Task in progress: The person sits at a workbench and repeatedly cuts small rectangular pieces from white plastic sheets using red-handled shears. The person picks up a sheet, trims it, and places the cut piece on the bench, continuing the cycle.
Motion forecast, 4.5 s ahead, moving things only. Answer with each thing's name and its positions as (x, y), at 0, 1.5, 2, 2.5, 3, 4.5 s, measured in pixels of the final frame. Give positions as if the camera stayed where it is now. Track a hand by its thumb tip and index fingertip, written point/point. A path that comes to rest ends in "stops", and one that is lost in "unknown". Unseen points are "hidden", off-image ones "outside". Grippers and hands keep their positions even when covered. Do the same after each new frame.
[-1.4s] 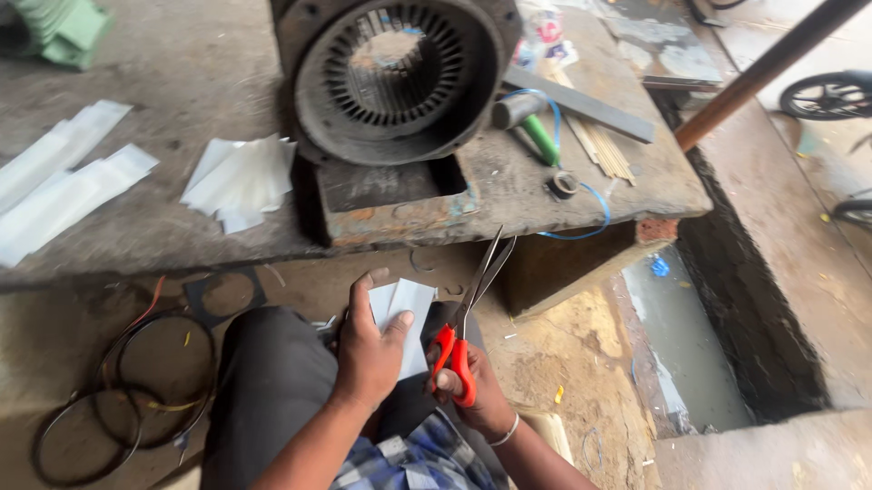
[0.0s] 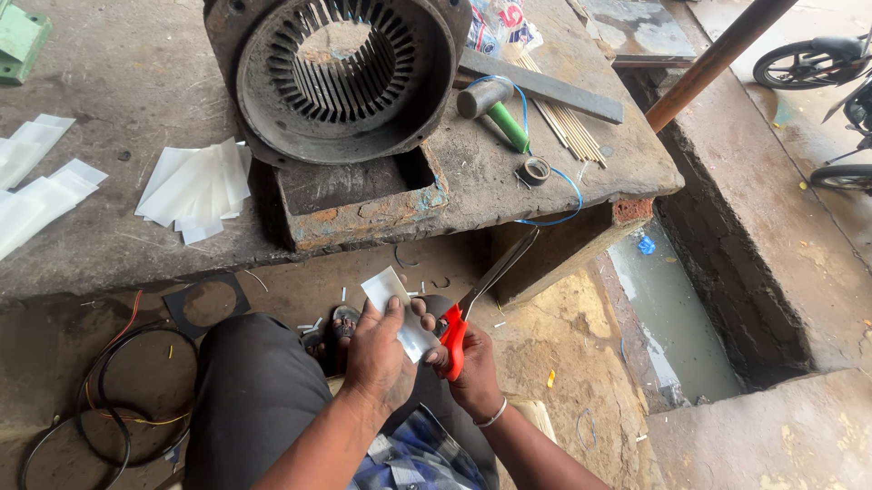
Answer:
red-handled shears: (467, 310) (399, 344) (398, 348) (398, 349) (405, 343) (425, 346)
white plastic strip: (399, 313) (356, 311) (351, 318) (342, 345) (333, 356) (164, 185)
left hand: (394, 295)/(407, 282) (354, 313)/(368, 283) (348, 315)/(363, 311) (360, 334)/(380, 333) (350, 342)/(363, 329) (24, 208)/outside
right hand: (429, 354)/(433, 329) (401, 406)/(401, 380) (402, 407)/(406, 385) (403, 409)/(406, 385) (408, 403)/(410, 383) (423, 398)/(425, 386)

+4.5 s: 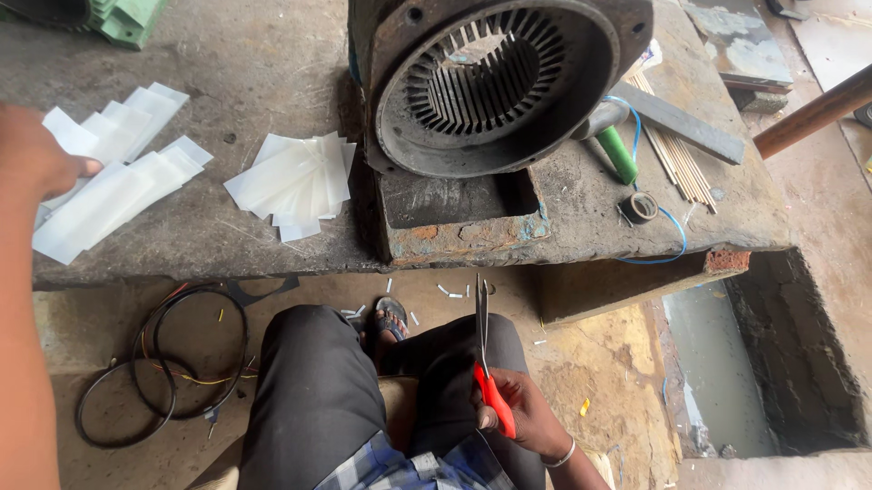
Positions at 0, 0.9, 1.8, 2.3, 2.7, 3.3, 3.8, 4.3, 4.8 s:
red-handled shears: (484, 365) (473, 358) (520, 332) (522, 331) (485, 340) (455, 360) (455, 362) (455, 362) (452, 369)
white plastic strip: (71, 135) (171, 174) (471, 337) (466, 338) (452, 322) (433, 332) (428, 334) (411, 347) (403, 383)
left hand: (121, 163)/(46, 141) (198, 161)/(185, 130) (462, 313)/(478, 309) (455, 315)/(471, 309) (456, 308)/(466, 311) (409, 326)/(430, 297) (415, 328)/(431, 312) (416, 335)/(424, 343) (424, 371)/(437, 380)
right hand: (478, 420)/(477, 404) (468, 414)/(469, 398) (480, 379)/(484, 347) (482, 378)/(485, 355) (469, 394)/(467, 359) (457, 428)/(450, 391) (456, 432)/(449, 392) (456, 430)/(457, 400) (457, 442)/(446, 394)

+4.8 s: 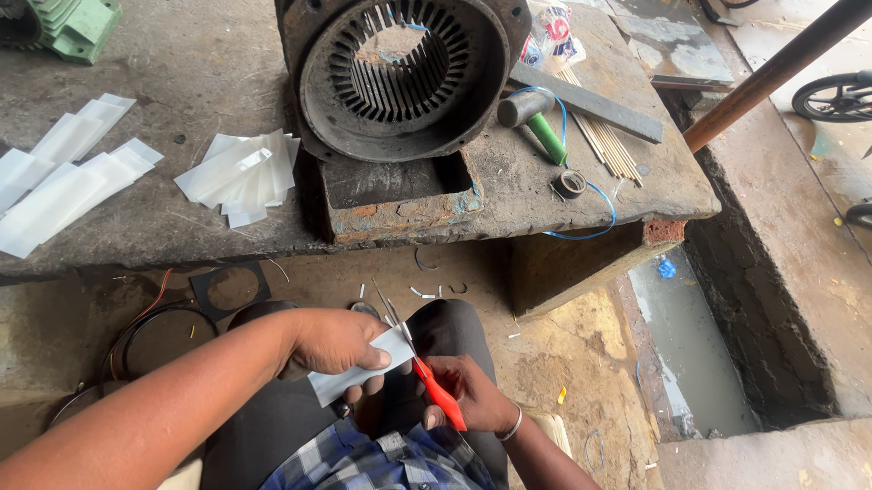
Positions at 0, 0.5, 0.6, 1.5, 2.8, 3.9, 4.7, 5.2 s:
red-handled shears: (416, 357) (425, 352) (423, 353) (433, 354) (447, 334) (428, 341) (411, 350) (410, 353)
white plastic strip: (361, 365) (244, 225) (216, 179) (227, 175) stops
white plastic strip: hidden hidden hidden (45, 191) (362, 314) (376, 313) stops
left hand: (387, 360)/(402, 369) (257, 217)/(245, 178) (222, 172)/(201, 143) (72, 209)/(34, 175) (364, 295)/(380, 291) (374, 317)/(380, 301) (378, 317)/(384, 298) (377, 318)/(382, 307)
right hand: (423, 424)/(412, 382) (430, 412)/(428, 390) (426, 412)/(426, 391) (432, 409)/(437, 391) (428, 389)/(433, 370) (433, 400)/(422, 370) (417, 413)/(414, 389) (416, 416)/(413, 393)

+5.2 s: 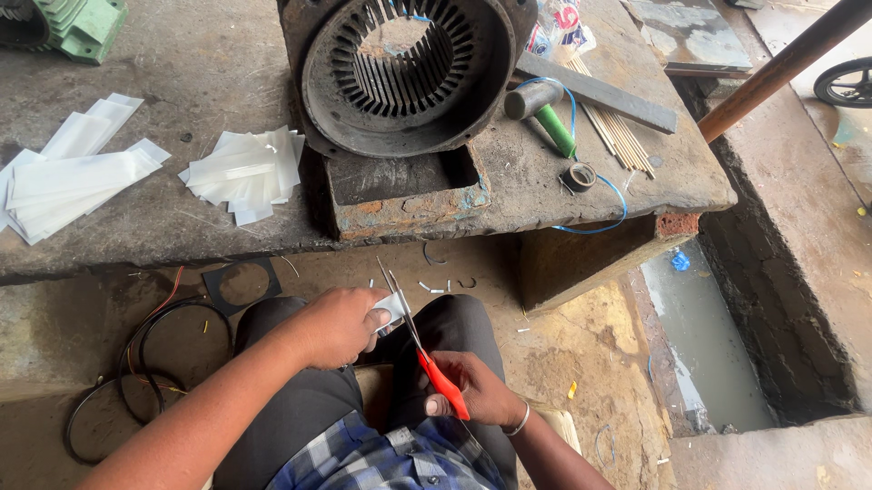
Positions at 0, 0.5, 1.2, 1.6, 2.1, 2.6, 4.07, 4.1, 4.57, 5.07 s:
red-handled shears: (420, 348) (420, 351) (416, 359) (433, 361) (434, 363) (435, 361) (478, 318) (479, 318) (494, 304) (496, 310)
white plastic strip: (386, 314) (381, 317) (361, 368) (245, 253) (245, 184) stops
white plastic strip: hidden hidden hidden hidden hidden hidden (440, 364) (442, 363) (455, 349) (457, 354)
white plastic strip: hidden hidden hidden hidden hidden hidden (408, 368) (407, 368) (66, 176) (69, 196)
left hand: (386, 313)/(391, 302) (383, 319)/(385, 321) (394, 357)/(404, 368) (247, 241)/(226, 205) (175, 115)/(155, 75) (96, 200)/(81, 166) (421, 362)/(421, 357) (419, 360)/(417, 355) (61, 177)/(13, 155) outside/(360, 476)
right hand: (426, 412)/(423, 388) (427, 410)/(429, 391) (424, 420)/(429, 400) (436, 418)/(440, 400) (439, 421)/(443, 401) (437, 414)/(446, 398) (445, 362)/(453, 356) (448, 362)/(455, 354) (457, 347)/(469, 344) (468, 349)/(473, 340)

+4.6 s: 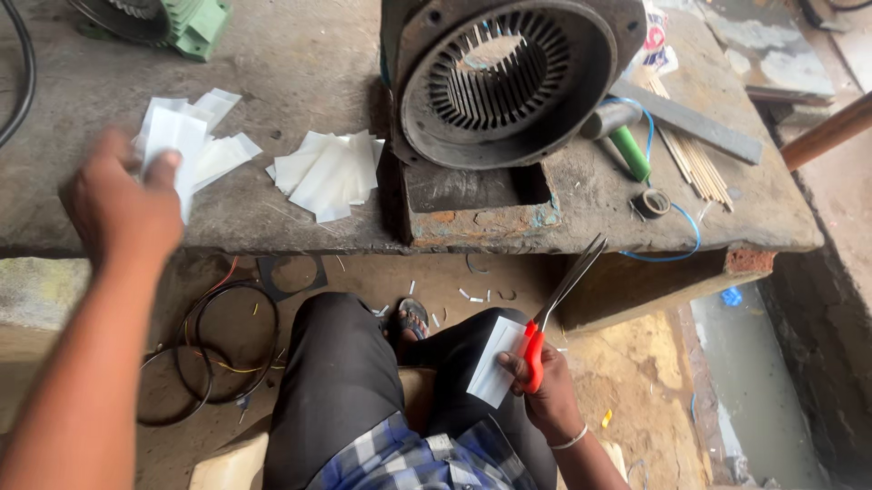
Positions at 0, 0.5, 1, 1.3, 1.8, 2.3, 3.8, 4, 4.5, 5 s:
red-handled shears: (541, 321) (543, 327) (518, 338) (531, 328) (547, 321) (549, 319) (545, 321) (546, 322) (543, 334) (517, 333)
white plastic strip: (497, 361) (500, 366) (481, 371) (487, 361) (502, 352) (504, 350) (499, 350) (500, 349) (489, 345) (454, 357)
white plastic strip: (172, 161) (171, 180) stops
smartphone in green case: hidden hidden hidden (413, 416) (409, 376) (411, 359) (401, 393) (402, 396) hidden hidden
left hand: (169, 161)/(134, 138) (363, 484)/(409, 475) (413, 356)/(459, 354) (364, 404)/(424, 391) (365, 309)/(432, 331) (407, 308)/(434, 324) (410, 351)/(426, 351) (407, 358)/(427, 354) (475, 367)/(473, 347) (429, 352)/(427, 337)
right hand: (500, 360)/(512, 357) (511, 363)/(516, 354) (490, 373)/(499, 373) (494, 363)/(501, 358) (507, 351)/(521, 353) (508, 349)/(524, 349) (504, 347)/(516, 347) (504, 347)/(515, 345) (496, 348)/(502, 343) (479, 368)/(490, 364)

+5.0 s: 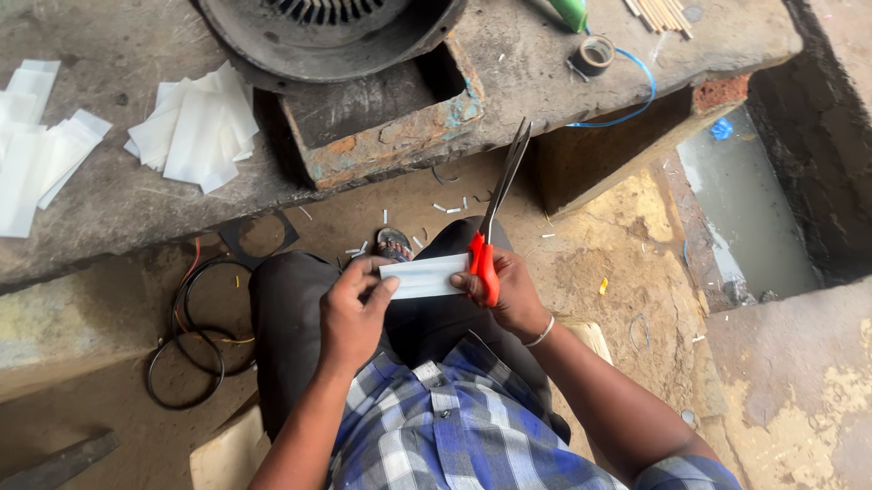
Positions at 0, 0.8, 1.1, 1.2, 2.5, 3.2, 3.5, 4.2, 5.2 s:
red-handled shears: (485, 234) (496, 230) (496, 229) (495, 230) (496, 233) (498, 231) (492, 234) (428, 287) (434, 278)
white plastic strip: (425, 276) (431, 280) (428, 280) (428, 281) (425, 283) (427, 282) (421, 283) (359, 246) (377, 251)
left hand: (395, 280)/(391, 265) (398, 288)/(399, 287) (393, 288)/(395, 284) (393, 289)/(396, 284) (392, 290)/(395, 295) (396, 291)/(400, 289) (422, 290)/(426, 284) (361, 247)/(362, 240) (384, 254)/(385, 253)
right hand: (454, 279)/(465, 272) (464, 274)/(472, 260) (464, 274)/(471, 263) (464, 274)/(470, 263) (462, 274)/(468, 266) (464, 273)/(471, 263) (457, 275)/(465, 266) (429, 335)/(432, 326) (434, 325)/(439, 319)

